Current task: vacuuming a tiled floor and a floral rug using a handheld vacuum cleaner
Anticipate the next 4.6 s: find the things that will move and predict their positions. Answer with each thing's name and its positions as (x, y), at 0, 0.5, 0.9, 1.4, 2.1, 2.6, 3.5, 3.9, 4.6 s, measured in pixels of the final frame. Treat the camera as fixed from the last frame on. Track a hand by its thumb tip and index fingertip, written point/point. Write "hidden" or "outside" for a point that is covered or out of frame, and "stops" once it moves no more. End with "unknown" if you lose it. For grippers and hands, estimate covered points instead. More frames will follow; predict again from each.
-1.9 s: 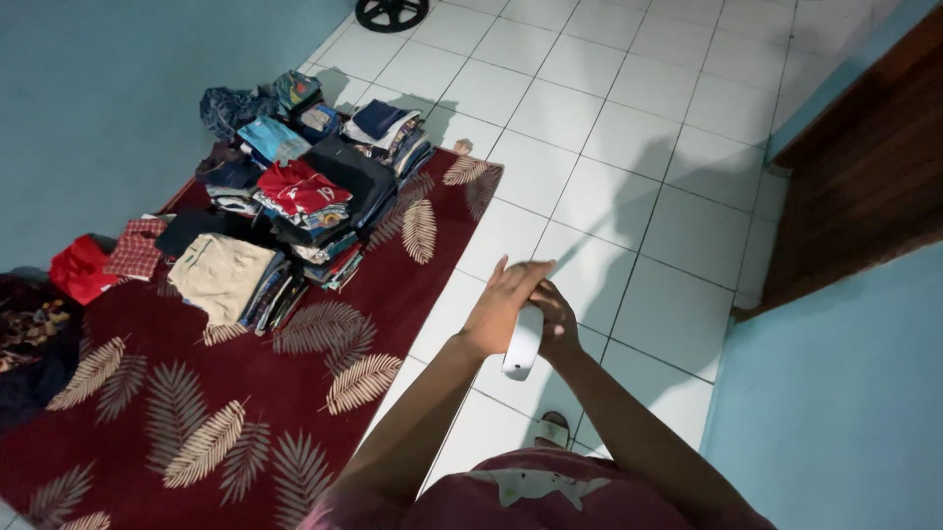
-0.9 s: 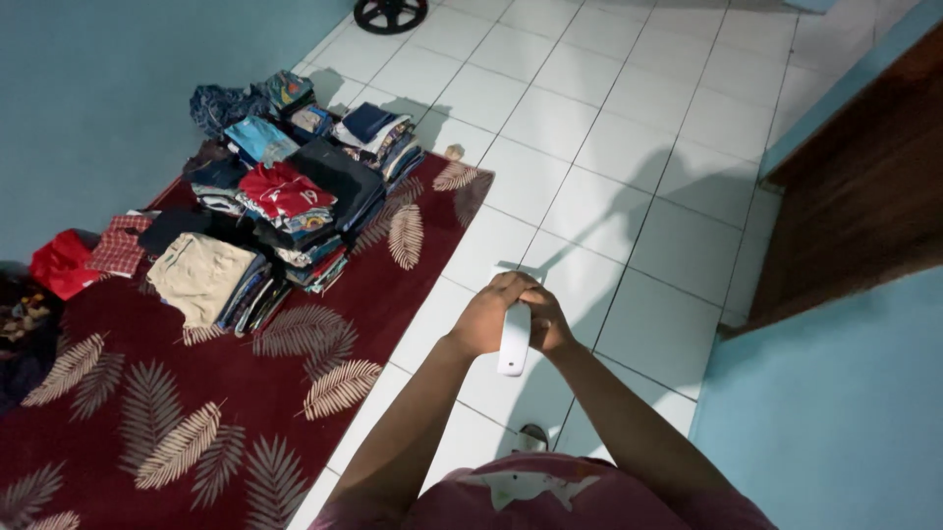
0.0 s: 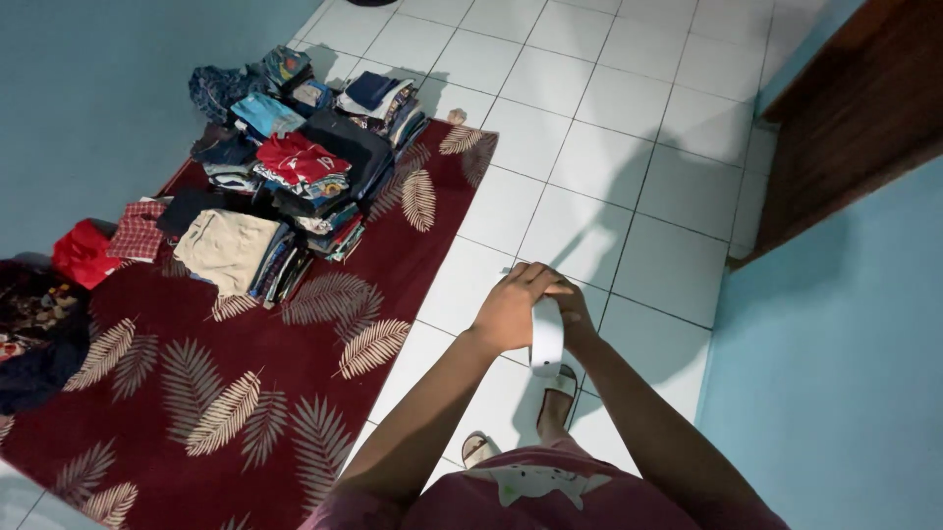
white stick vacuum cleaner: (547, 327) (543, 340) (555, 325) (561, 269) (551, 250) (551, 291) (561, 307) (549, 309) (539, 287)
left hand: (564, 318)/(568, 290) (563, 327)/(559, 287) (582, 308)/(576, 277) (586, 251)/(581, 223) (576, 240)/(566, 206) (578, 274)/(565, 241) (580, 283)/(572, 257) (567, 287)/(558, 262) (565, 278)/(558, 244)
right hand: (530, 310)/(532, 300) (519, 326)/(523, 320) (537, 305)/(540, 301) (551, 257)/(547, 253) (540, 242)/(532, 213) (536, 271)/(530, 261) (543, 291)/(544, 289) (534, 285)/(535, 277) (531, 269)/(526, 251)

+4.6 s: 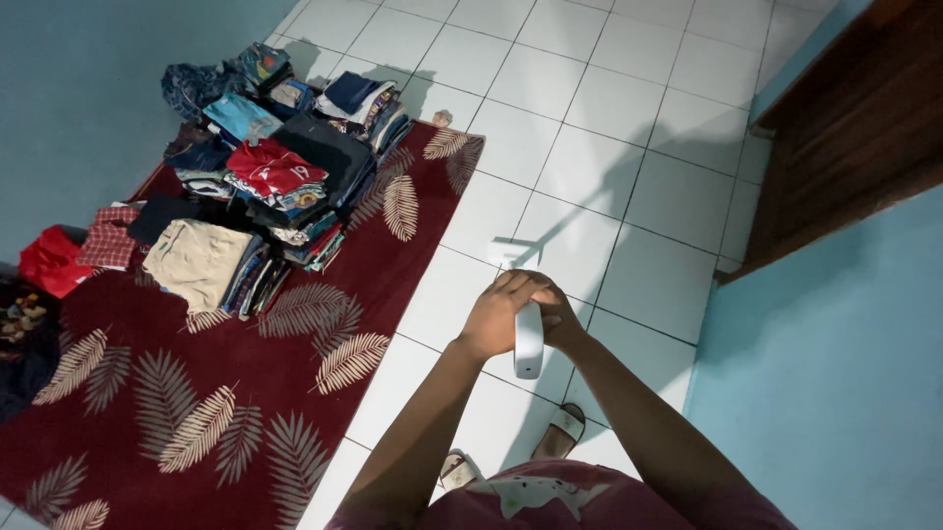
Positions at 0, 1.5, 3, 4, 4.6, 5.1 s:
white stick vacuum cleaner: (528, 324) (528, 355) (521, 372) (530, 372) (554, 379) (536, 365)
left hand: (554, 321)/(546, 284) (535, 351)/(546, 310) (544, 374)/(539, 330) (549, 378)/(546, 334) (579, 383)/(568, 320) (563, 366)/(547, 320)
right hand: (521, 301)/(515, 281) (501, 338)/(502, 320) (507, 368)/(499, 336) (513, 362)/(509, 338) (540, 363)/(522, 330) (516, 346)/(514, 326)

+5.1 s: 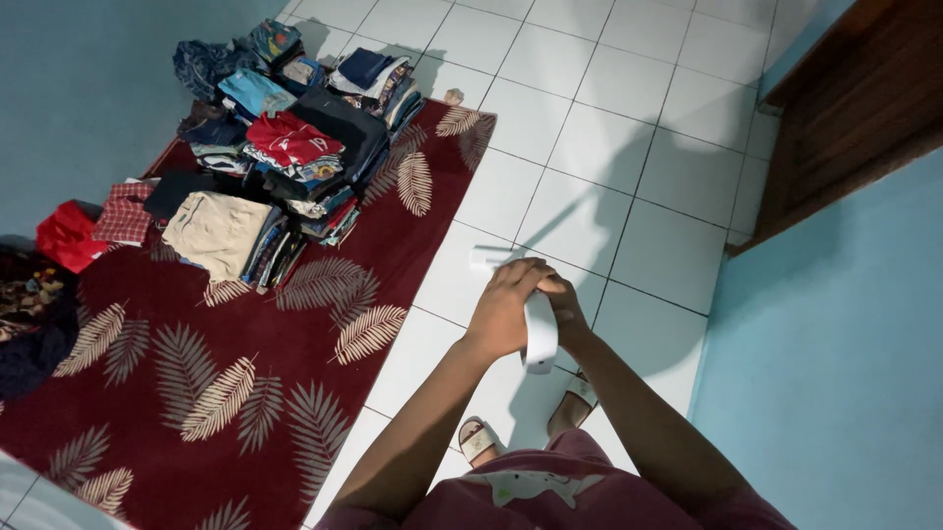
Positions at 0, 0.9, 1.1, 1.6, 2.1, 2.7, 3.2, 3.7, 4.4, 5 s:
white stick vacuum cleaner: (539, 319) (556, 321) (546, 310) (541, 311) (555, 317) (531, 310) (555, 311) (555, 315) (548, 312) (560, 318)
left hand: (566, 318)/(552, 274) (567, 317)/(569, 275) (556, 300)/(558, 264) (561, 309)/(554, 275) (562, 310)/(566, 267) (543, 307)/(549, 267) (565, 303)/(562, 262) stops
right hand: (520, 302)/(518, 284) (527, 320)/(527, 289) (524, 297)/(519, 279) (522, 270)/(514, 265) (533, 280)/(522, 275) (522, 292)/(508, 269) (538, 310)/(527, 284) (523, 299)/(521, 275) (521, 294)/(518, 279) (530, 299)/(523, 281)

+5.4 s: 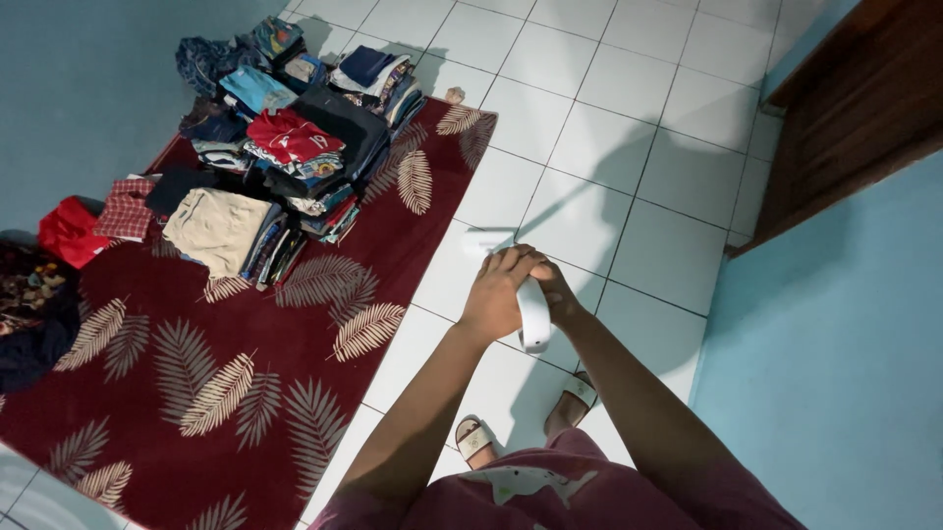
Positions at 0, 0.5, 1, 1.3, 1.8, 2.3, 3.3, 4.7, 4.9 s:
white stick vacuum cleaner: (532, 305) (546, 313) (560, 317) (552, 320) (527, 324) (531, 319) (524, 319) (501, 308) (504, 314)
left hand: (547, 300)/(540, 257) (561, 312)/(553, 270) (562, 306)/(564, 265) (561, 303)/(557, 270) (548, 326)/(540, 284) (537, 317)/(542, 279) (534, 306)/(536, 271) (541, 309)/(533, 263) (543, 313)/(533, 265)
right hand: (521, 288)/(509, 270) (522, 299)/(520, 276) (526, 312)/(522, 285) (522, 314)/(518, 285) (513, 310)/(507, 279) (508, 305)/(508, 283) (506, 307)/(500, 287) (495, 292)/(501, 273) (497, 297)/(500, 277)

